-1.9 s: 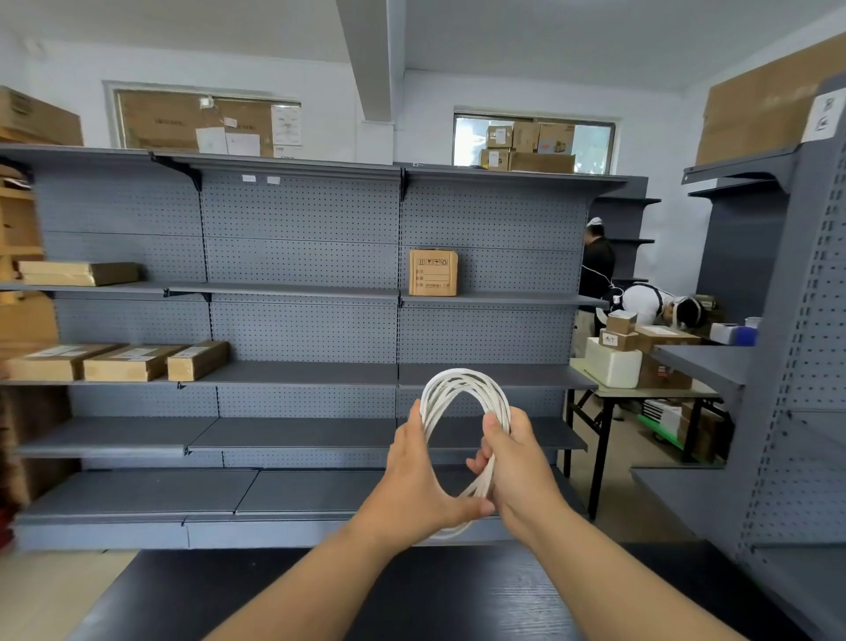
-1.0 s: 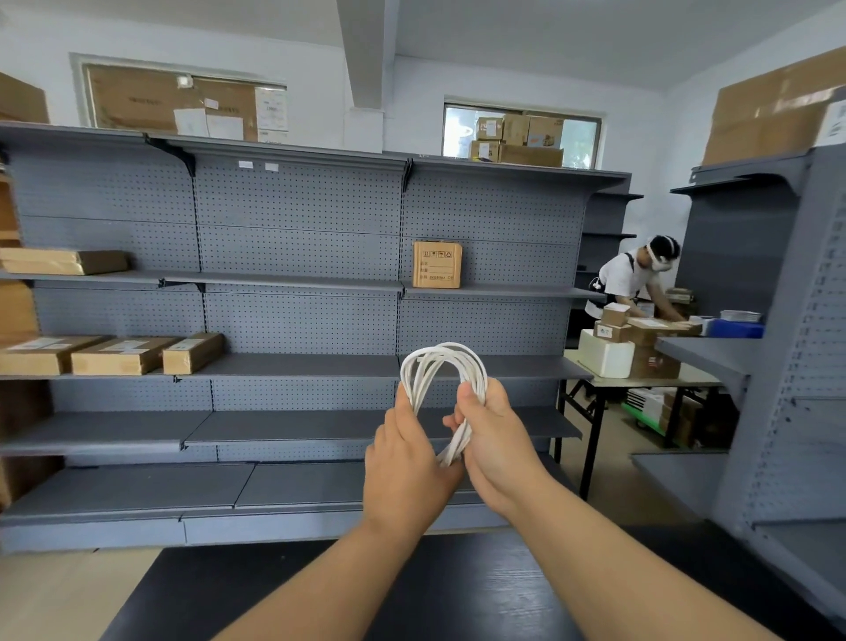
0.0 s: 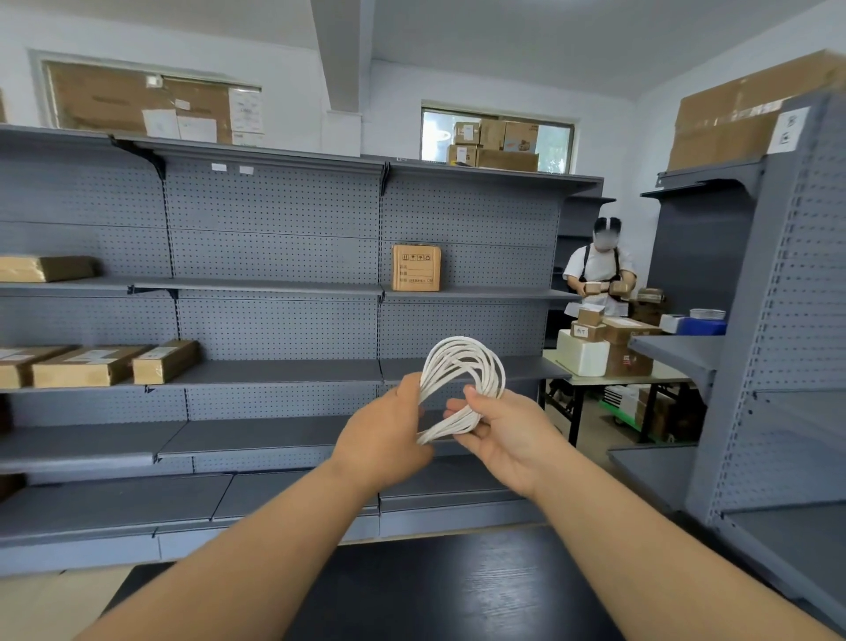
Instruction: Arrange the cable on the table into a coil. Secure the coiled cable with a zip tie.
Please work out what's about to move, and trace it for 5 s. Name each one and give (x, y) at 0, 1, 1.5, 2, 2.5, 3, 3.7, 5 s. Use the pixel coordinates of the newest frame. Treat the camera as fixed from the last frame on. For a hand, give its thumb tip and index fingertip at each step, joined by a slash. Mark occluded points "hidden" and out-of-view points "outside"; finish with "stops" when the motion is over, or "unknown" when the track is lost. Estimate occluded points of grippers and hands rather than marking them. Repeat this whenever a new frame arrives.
white cable: (436, 403) (453, 415) (448, 454) (422, 521) (377, 579) (386, 637) (412, 619) outside
left hand: (429, 430)/(426, 380) (435, 420)/(433, 390) (428, 446)/(434, 426) (379, 554)/(394, 520) (336, 575)/(350, 560) (354, 628)/(365, 607) (375, 604)/(386, 589) outside/(470, 630)
right hand: (459, 393)/(455, 387) (473, 425)/(525, 349) (465, 477)/(454, 393) (432, 541)/(432, 491) (398, 572)/(398, 564) (403, 638)/(404, 618) (433, 611)/(432, 592) outside/(516, 624)

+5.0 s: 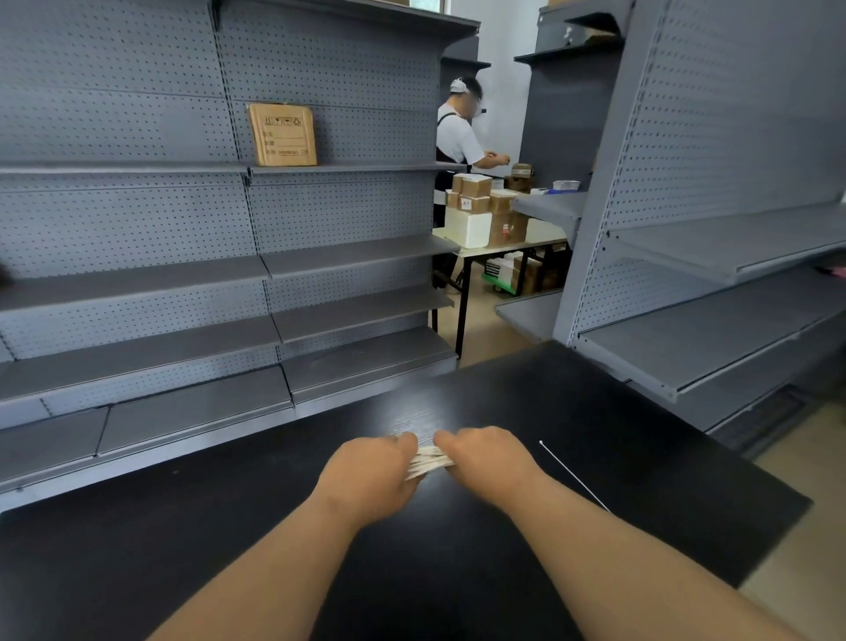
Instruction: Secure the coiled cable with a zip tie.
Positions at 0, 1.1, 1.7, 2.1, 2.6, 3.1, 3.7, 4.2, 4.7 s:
white cable: (426, 460) (492, 435) (489, 452) (489, 453) (484, 452) (464, 444) (427, 443) (414, 462) (432, 497)
white zip tie: (579, 480) (579, 480) (584, 488) (585, 485) (561, 450) (552, 446) (523, 466) (483, 514) (465, 528)
left hand: (422, 462)/(405, 449) (493, 435)/(478, 433) (489, 453)/(474, 452) (490, 455)/(475, 454) (484, 453)/(470, 451) (464, 446)/(450, 443) (427, 446)/(411, 441) (414, 466)/(397, 469) (432, 502)/(414, 505)
right hand: (444, 450)/(443, 434) (573, 454)/(576, 456) (569, 471)/(571, 470) (569, 471)/(571, 474) (561, 454)/(563, 455) (536, 428)/(532, 422) (502, 439)/(496, 437) (470, 493)/(462, 475) (460, 523)/(465, 510)

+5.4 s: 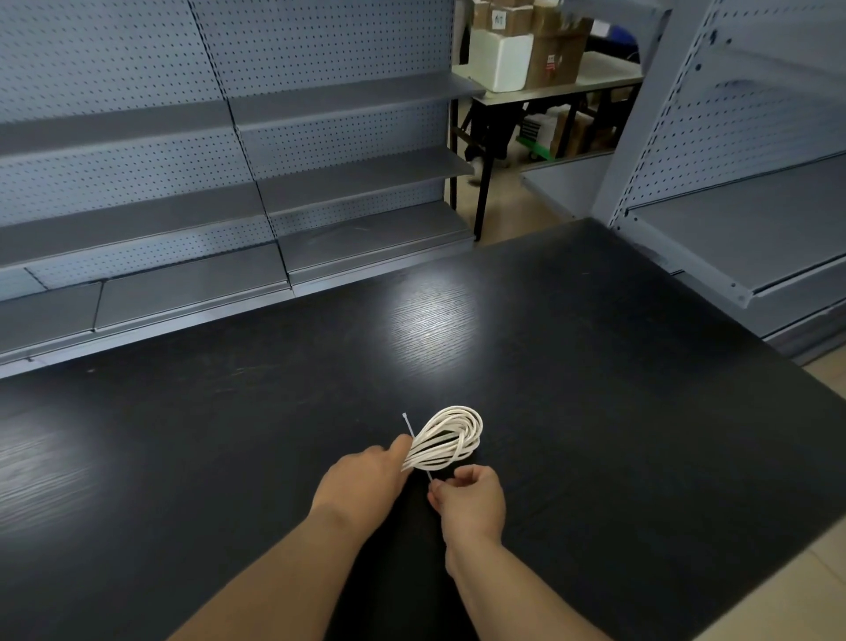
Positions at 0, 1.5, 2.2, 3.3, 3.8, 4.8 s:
white cable: (418, 452) (418, 454) (423, 455) (422, 463) (424, 461) (422, 469)
white zip tie: (431, 478) (432, 489) (436, 486) (433, 486) (423, 470) (421, 452)
left hand: (411, 463)/(404, 448) (402, 466)/(406, 439) (412, 464)/(412, 438) (407, 472)/(414, 448) (405, 472)/(417, 439) (395, 482)/(416, 434)
right hand: (435, 482)/(450, 468) (435, 494)/(438, 479) (442, 491)/(447, 476) (435, 490)/(443, 478) (454, 481)/(436, 471) (422, 431)/(419, 440)

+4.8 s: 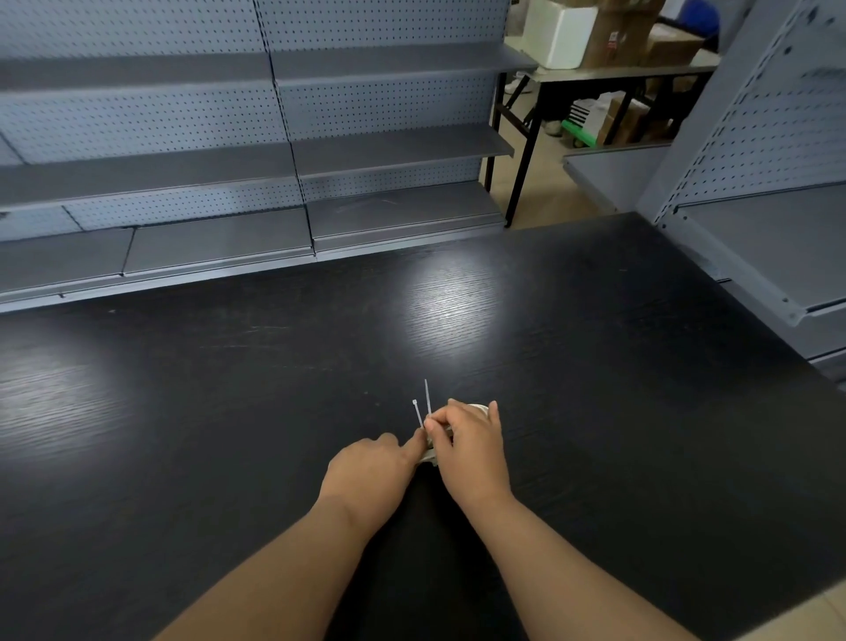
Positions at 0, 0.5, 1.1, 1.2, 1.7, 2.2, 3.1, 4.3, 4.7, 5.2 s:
white zip tie: (428, 434) (428, 436) (436, 444) (436, 445) (437, 443) (437, 445) (438, 449) stops
left hand: (398, 459)/(424, 415) (409, 457)/(422, 419) (425, 463)/(425, 416) (431, 469)/(426, 420) (409, 409)/(410, 435) (411, 413)/(419, 428) (431, 414)/(430, 412) (426, 415)/(432, 417) (430, 421)/(435, 424) (440, 482)/(436, 419)

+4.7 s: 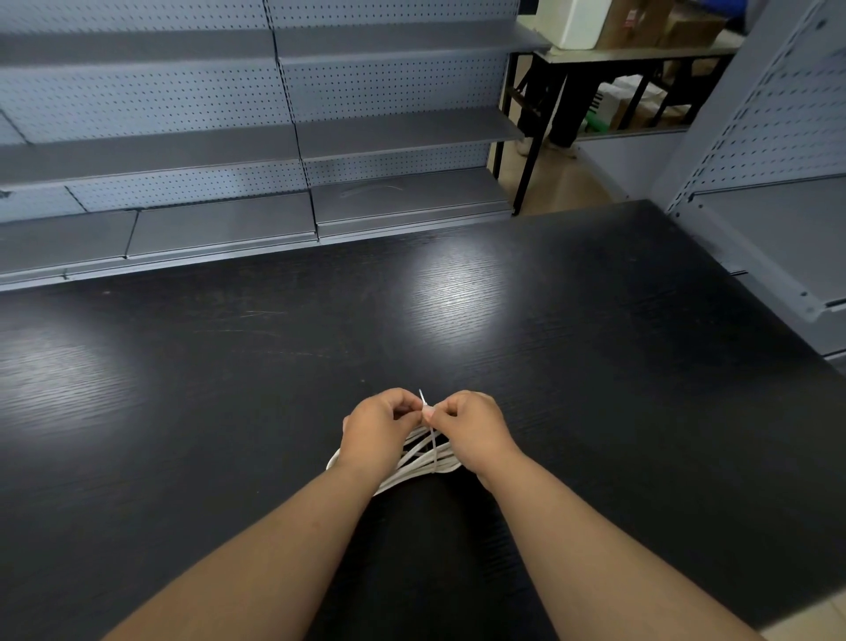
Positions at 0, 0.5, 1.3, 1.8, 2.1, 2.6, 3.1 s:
white cable: (419, 455) (416, 449) (415, 447) (418, 447) (420, 441) (421, 436) (420, 434)
white zip tie: (434, 447) (434, 443) (434, 439) (433, 432) (432, 409) (431, 399) (431, 395)
left hand: (428, 411)/(432, 414) (436, 474)/(434, 409) (434, 460)/(429, 404) (432, 457)/(431, 408) (430, 448)/(433, 415) (430, 434)/(430, 410) (427, 433)/(429, 422)
right hand: (422, 404)/(422, 417) (424, 403)/(424, 413) (422, 401)/(420, 399) (424, 384)/(422, 387) (434, 363)/(429, 364) (439, 345)/(434, 348) (440, 343)/(434, 345)

